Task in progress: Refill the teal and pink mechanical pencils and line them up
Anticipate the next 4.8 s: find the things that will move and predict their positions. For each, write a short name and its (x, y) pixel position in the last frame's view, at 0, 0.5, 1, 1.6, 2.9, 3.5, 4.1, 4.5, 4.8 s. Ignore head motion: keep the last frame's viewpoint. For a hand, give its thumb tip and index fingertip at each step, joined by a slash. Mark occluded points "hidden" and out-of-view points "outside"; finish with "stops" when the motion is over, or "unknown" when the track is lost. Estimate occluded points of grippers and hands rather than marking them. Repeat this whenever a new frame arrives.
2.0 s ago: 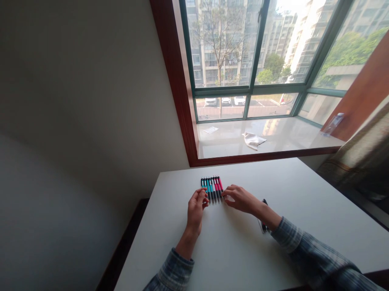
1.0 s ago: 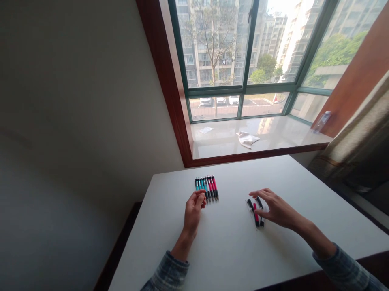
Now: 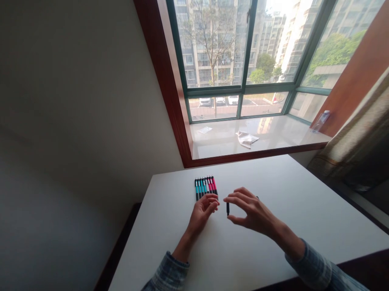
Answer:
pink pen barrel: (254, 215) (254, 215) (254, 215) (254, 215) (254, 215) (254, 215) (255, 213) (252, 207) (223, 217)
black pen grip section: (228, 209) (217, 201) (216, 200) (218, 203) (219, 206) (218, 202) (214, 199) stops
small metal pen tip: hidden hidden (234, 195) (223, 201) (225, 206) hidden hidden hidden hidden
left hand: (218, 202)/(218, 198) (221, 204)/(219, 203) (218, 203)/(218, 202) (220, 205)/(219, 203) (222, 207)/(222, 206) (221, 205)/(221, 201) (220, 203)/(216, 200) (220, 203)/(219, 200) (220, 204)/(222, 202)
right hand: (230, 216)/(223, 202) (244, 197)/(241, 198) (236, 195)/(235, 195) (224, 201)/(222, 202) (225, 205)/(227, 208) (220, 213)/(221, 215) (258, 224)/(247, 197) (253, 219)/(243, 193) (227, 229)/(216, 201)

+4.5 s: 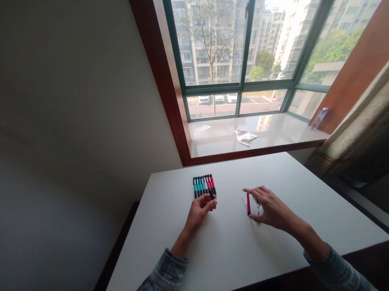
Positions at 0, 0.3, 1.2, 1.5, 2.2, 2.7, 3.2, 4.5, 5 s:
pink pen barrel: (249, 204) (218, 214) (215, 208) (215, 209) (211, 210) (208, 212) (209, 211) (210, 211) (207, 205)
thin pen refill: (247, 210) (247, 210) (247, 210) (247, 210) (247, 210) (247, 210) (247, 210) (220, 192) (217, 192)
right hand: (250, 216)/(240, 191) (224, 226)/(212, 199) (249, 204)/(246, 201) (249, 205)/(248, 206) (224, 195)/(221, 190) (215, 201)/(214, 199) (230, 194)/(232, 196) (217, 197)/(217, 198) (246, 199)/(244, 202)

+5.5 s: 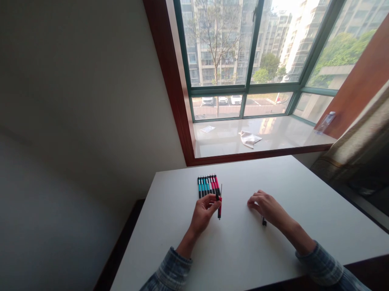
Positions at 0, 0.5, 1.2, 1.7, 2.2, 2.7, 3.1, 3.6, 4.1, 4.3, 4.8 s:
pink pen barrel: (219, 209) (219, 208) (222, 211) (222, 212) (222, 213) (217, 203) (211, 201) (213, 202) (215, 204) stops
black pen grip section: (217, 196) (218, 196) (223, 201) (223, 201) (224, 201) (240, 178) (238, 189) (236, 190) (227, 197) (228, 196) (226, 199)
thin pen refill: (221, 191) (222, 191) (229, 195) (230, 195) (230, 196) (223, 192) (225, 193) (226, 196) hidden hidden hidden
small pen spring: hidden (248, 208) (237, 185) (233, 187) hidden hidden hidden hidden hidden hidden hidden
left hand: (222, 201)/(222, 201) (223, 201)/(222, 200) (227, 205)/(226, 205) (228, 205)/(227, 205) (229, 205)/(229, 204) (221, 201)/(221, 201) (216, 199)/(218, 198) (217, 201)/(220, 200) (220, 201)/(222, 200) stops
right hand: (250, 203)/(249, 208) (249, 206)/(248, 210) (238, 186)/(238, 184) (234, 187)/(233, 183) (226, 205)/(224, 196) (241, 181)/(238, 179) (237, 191)/(236, 189) (236, 194)/(233, 190) (227, 199)/(227, 194) (227, 199)/(227, 195) (225, 199)/(228, 199)

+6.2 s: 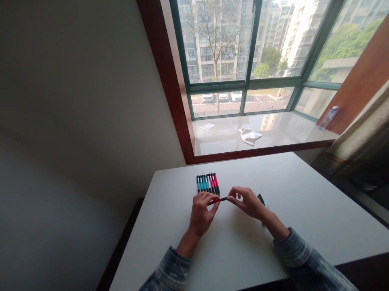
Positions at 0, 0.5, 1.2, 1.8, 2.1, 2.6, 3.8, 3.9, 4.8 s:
pink pen barrel: (215, 201) (215, 201) (216, 201) (214, 194) (212, 196) (208, 203) (217, 184) stops
black pen grip section: (224, 199) (224, 199) (224, 201) (225, 195) (221, 197) (215, 215) (219, 192) stops
left hand: (219, 201)/(220, 202) (220, 201)/(222, 202) (221, 203)/(223, 202) (203, 191)/(198, 181) (206, 190)/(205, 189) (202, 190)/(201, 186) (193, 187)/(199, 185) stops
right hand: (227, 198)/(230, 201) (227, 200)/(229, 202) (226, 200)/(232, 205) (228, 195)/(230, 200) (224, 199)/(228, 204) (218, 229)/(213, 218) (223, 195)/(218, 194) stops

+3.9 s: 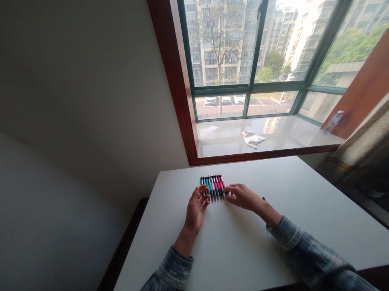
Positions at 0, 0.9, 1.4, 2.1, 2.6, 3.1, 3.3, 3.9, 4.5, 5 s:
black pen grip section: (264, 199) (264, 199) (264, 199) (264, 199) (266, 200) (254, 196) (236, 212) (226, 201) stops
small metal pen tip: hidden hidden hidden hidden hidden hidden hidden (260, 197) (233, 199) (231, 201)
left hand: (199, 187)/(204, 186) (199, 188)/(204, 186) (202, 189)/(207, 187) (203, 187)/(209, 187) (204, 188)/(208, 186) (220, 197)/(222, 192) (233, 209)/(233, 200) (228, 203)/(226, 201) (230, 206)/(227, 204) (230, 205)/(229, 204)
right hand: (228, 196)/(223, 196) (228, 198)/(222, 194) (260, 197)/(254, 185) (267, 207)/(260, 194) (266, 208)/(258, 195) (255, 203)/(248, 188) (234, 221)/(225, 207) (261, 195)/(261, 196) (235, 198)/(234, 198) (231, 202)/(230, 200)

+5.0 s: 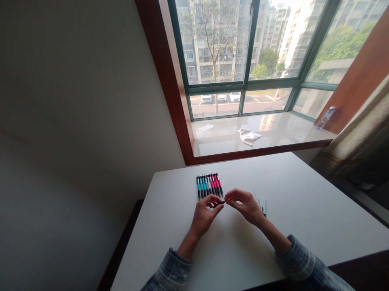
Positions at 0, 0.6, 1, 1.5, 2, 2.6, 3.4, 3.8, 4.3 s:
white pen barrel: (264, 209) (264, 209) (264, 209) (264, 209) (264, 209) (264, 209) (229, 215) (226, 215) (226, 211)
left hand: (225, 204)/(223, 203) (224, 204)/(223, 203) (225, 204)/(224, 204) (226, 207)/(224, 206) (225, 207)/(225, 206) (217, 195)/(217, 192) (224, 203)/(223, 201) stops
right hand: (226, 201)/(225, 199) (227, 202)/(225, 200) (226, 202)/(225, 200) (226, 204)/(230, 210) (226, 201)/(234, 215) (251, 211)/(246, 193) (231, 228)/(224, 196) (232, 221)/(230, 192) (263, 205)/(262, 207)

